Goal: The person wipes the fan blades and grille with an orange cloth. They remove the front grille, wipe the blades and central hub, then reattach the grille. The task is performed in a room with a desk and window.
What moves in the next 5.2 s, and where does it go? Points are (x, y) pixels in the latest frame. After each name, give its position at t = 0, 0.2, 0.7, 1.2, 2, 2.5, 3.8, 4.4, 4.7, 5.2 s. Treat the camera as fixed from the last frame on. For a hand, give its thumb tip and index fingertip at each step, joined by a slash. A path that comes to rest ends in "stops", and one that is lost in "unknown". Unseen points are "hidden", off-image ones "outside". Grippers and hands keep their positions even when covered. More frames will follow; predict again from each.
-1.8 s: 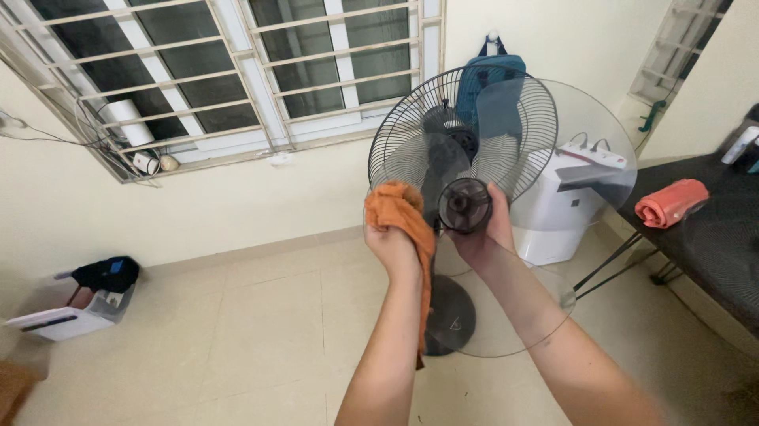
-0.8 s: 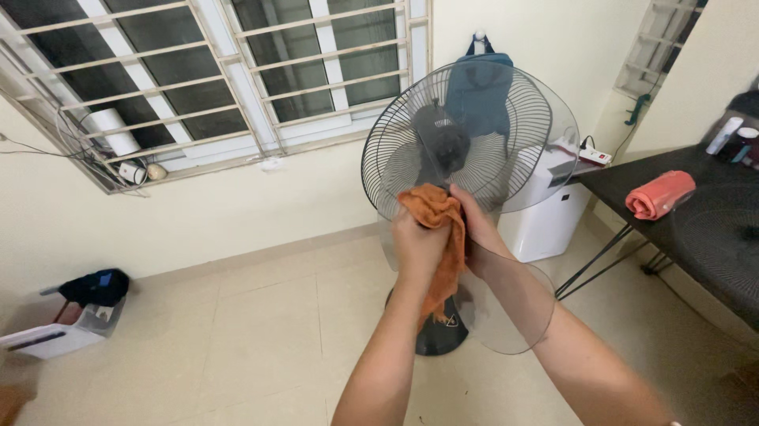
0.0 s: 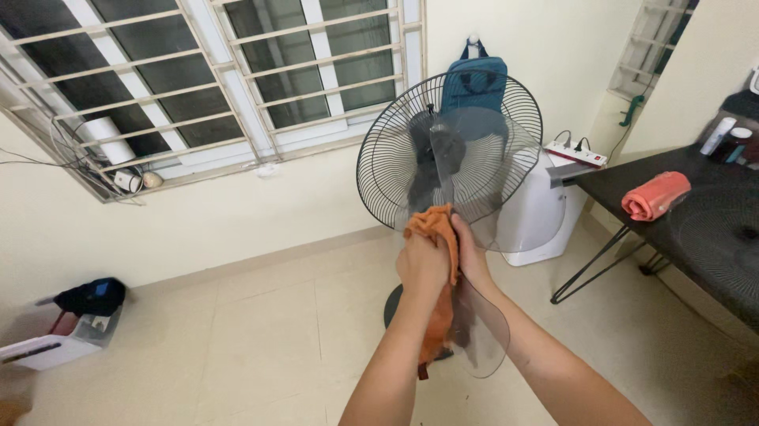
orange cloth: (440, 254) (443, 278) (449, 257) (449, 264) (424, 260) (464, 249) (429, 276) (400, 263) (382, 252) (374, 248)
translucent fan blade: (460, 231) (462, 236) (466, 233) (470, 239) (470, 237) (468, 246) (457, 264) (453, 271) (471, 249) (470, 248)
left hand: (439, 232)/(430, 229) (445, 229)/(435, 226) (448, 224)/(445, 232) (455, 246)/(448, 224) (408, 218)/(408, 206) (467, 261)/(457, 219) (425, 234)/(430, 227) (371, 192)/(378, 185) (334, 186)/(342, 180) (389, 212)/(399, 196)
right hand: (457, 219)/(436, 221) (466, 220)/(444, 219) (467, 222)/(442, 224) (466, 211)/(441, 220) (493, 219)/(467, 217) (484, 224)/(452, 220) (458, 264)/(450, 261) (466, 277)/(444, 253) (488, 248)/(466, 230) (485, 249)/(463, 233)

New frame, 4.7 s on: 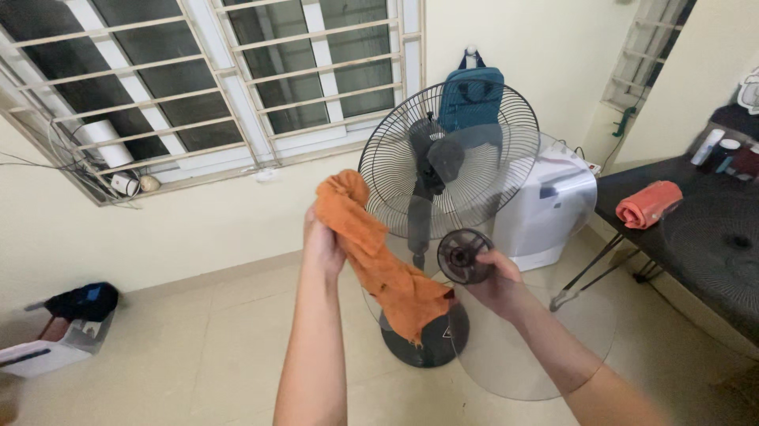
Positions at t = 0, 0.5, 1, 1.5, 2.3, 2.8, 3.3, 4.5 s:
orange cloth: (377, 260) (370, 256) (409, 265) (369, 284) (413, 312) (437, 278) (426, 292) (427, 317)
translucent fan blade: (465, 257) (464, 256) (463, 262) (471, 258) (482, 230) (462, 215) (457, 216) (526, 176)
left hand: (330, 194)/(339, 188) (385, 221)/(394, 205) (420, 230)/(430, 220) (368, 226)/(370, 222) (400, 262)/(412, 262) (434, 235)/(435, 227) (426, 243)/(430, 243) (399, 254)/(413, 251)
right hand: (482, 256)/(460, 238) (479, 257)/(457, 241) (479, 265)/(452, 246) (489, 261)/(463, 240) (487, 241)/(488, 222) (475, 219)/(463, 200) (478, 210)/(452, 198) (499, 175)/(559, 171)

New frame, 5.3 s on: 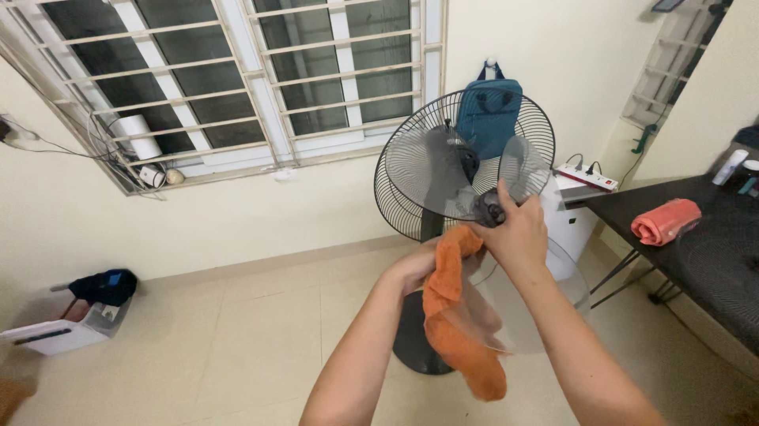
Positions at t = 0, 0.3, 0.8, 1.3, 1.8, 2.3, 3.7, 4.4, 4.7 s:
orange cloth: (457, 310) (452, 313) (457, 307) (468, 303) (430, 296) (447, 302) (598, 359) (695, 336) (692, 303)
translucent fan blade: (495, 207) (490, 215) (528, 201) (532, 209) (534, 249) (556, 268) outside outside outside
left hand: (462, 241)/(477, 240) (479, 258)/(491, 254) (489, 261)/(486, 270) (468, 265)/(459, 270) (425, 259)/(419, 261) (444, 258)/(442, 254) (630, 300)/(633, 305) (708, 276)/(716, 283) (721, 268)/(724, 273)
right hand: (466, 227)/(499, 183) (469, 238)/(493, 191) (502, 219)/(535, 182) (500, 221)/(537, 190) (505, 260)/(539, 230) (519, 276)/(557, 247) (687, 286)/(754, 263) outside outside

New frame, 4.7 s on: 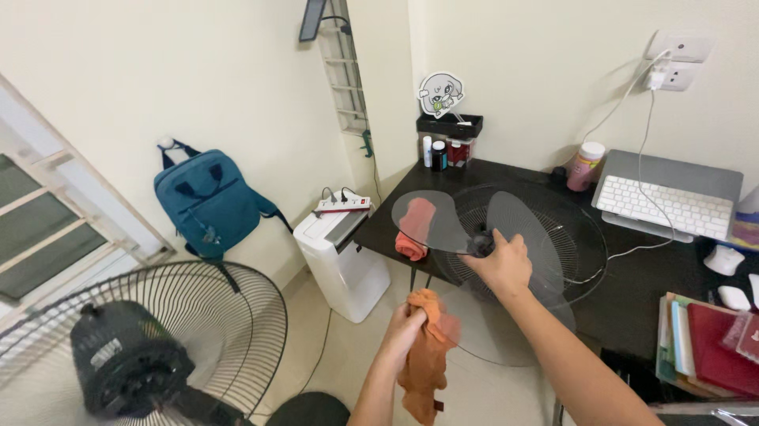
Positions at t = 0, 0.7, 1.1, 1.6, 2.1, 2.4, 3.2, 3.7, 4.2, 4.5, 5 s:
orange cloth: (427, 353) (430, 300) (434, 291) (428, 279) (431, 280) (439, 275) (459, 253) (454, 246) (458, 248) (463, 264) (463, 276)
translucent fan blade: (480, 244) (470, 177) (481, 141) (481, 141) (481, 141) (481, 141) (516, 139) (506, 137) (509, 154) (506, 170) (492, 190)
black front fan grille: (534, 248) (534, 248) (534, 248) (534, 248) (534, 248) (520, 251) (526, 252) (529, 244) (581, 231) (622, 228) (642, 234)
left hand: (425, 306)/(432, 303) (428, 266)/(431, 265) (426, 259)/(426, 257) (419, 248)/(422, 240) (425, 247)/(429, 241) (434, 245)/(440, 242) (457, 219)/(460, 213) (454, 206)/(459, 203) (463, 215)/(466, 210) (465, 227)/(468, 222) (465, 241)/(469, 236)
right hand: (459, 258)/(495, 231) (484, 221)/(497, 208) (522, 264)/(527, 253) (499, 310)/(502, 292) (559, 295)/(620, 294) (593, 271)/(634, 304) (584, 295)/(580, 299) (605, 270)/(602, 270) (679, 233)/(675, 233) (728, 210)/(741, 210) outside

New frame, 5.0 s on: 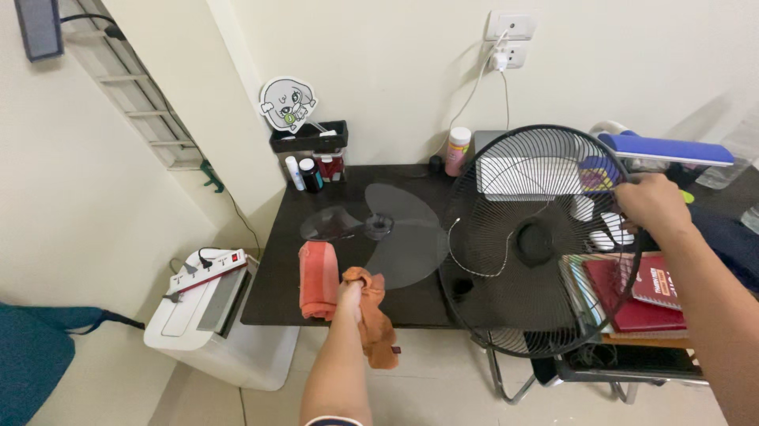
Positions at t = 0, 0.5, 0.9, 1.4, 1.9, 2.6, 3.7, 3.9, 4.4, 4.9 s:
orange cloth: (374, 317) (377, 330) (383, 334) (369, 333) (374, 241) (343, 248) (371, 230) (378, 225) stops
translucent fan blade: (378, 225) (372, 241) (374, 243) (371, 247) (370, 233) stops
black front fan grille: (535, 243) (554, 246) (578, 244) (540, 246) (491, 234) (458, 225) (439, 231) (444, 243) (448, 248) (451, 252)
small black fan cap: (463, 286) (458, 281) (474, 265) (444, 259) (403, 236) (369, 210) (384, 179) (392, 167) (397, 156) (391, 151)
left hand: (363, 277)/(366, 269) (365, 289)/(367, 282) (369, 280)/(375, 280) (359, 266)/(369, 277) (393, 198)/(385, 205) (379, 227)/(378, 225) (383, 183)/(380, 174) (389, 171)/(382, 161) (392, 160)/(387, 148) (385, 155)/(380, 143)
right hand: (625, 191)/(621, 191) (675, 203)/(670, 206) (731, 221)/(721, 220) (689, 232)/(679, 223) (605, 226)/(599, 220) (568, 231)/(560, 222) (535, 251)/(531, 239) (536, 269)/(534, 257) (527, 289)/(526, 279) (531, 300)/(522, 308)

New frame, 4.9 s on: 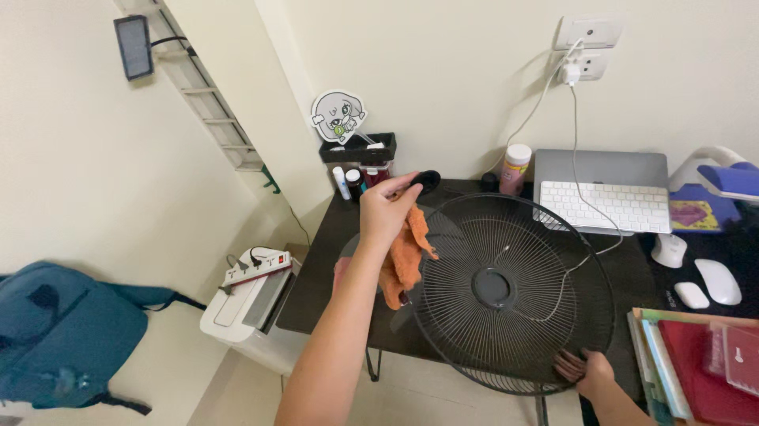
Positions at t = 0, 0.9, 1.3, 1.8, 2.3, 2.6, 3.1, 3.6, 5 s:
orange cloth: (404, 256) (400, 274) (381, 306) (314, 416) outside outside outside outside outside
black front fan grille: (493, 288) (484, 314) stops
small black fan cap: (426, 181) (415, 195) (384, 222) (290, 322) outside outside outside outside outside
left hand: (419, 186)/(415, 172) (408, 201)/(401, 187) (378, 231)/(369, 216) (284, 336)/(274, 317) outside outside outside outside outside
right hand: (588, 353)/(575, 358) (598, 325)/(640, 322) (477, 275)/(475, 265) (338, 338)/(321, 312) outside outside outside outside outside

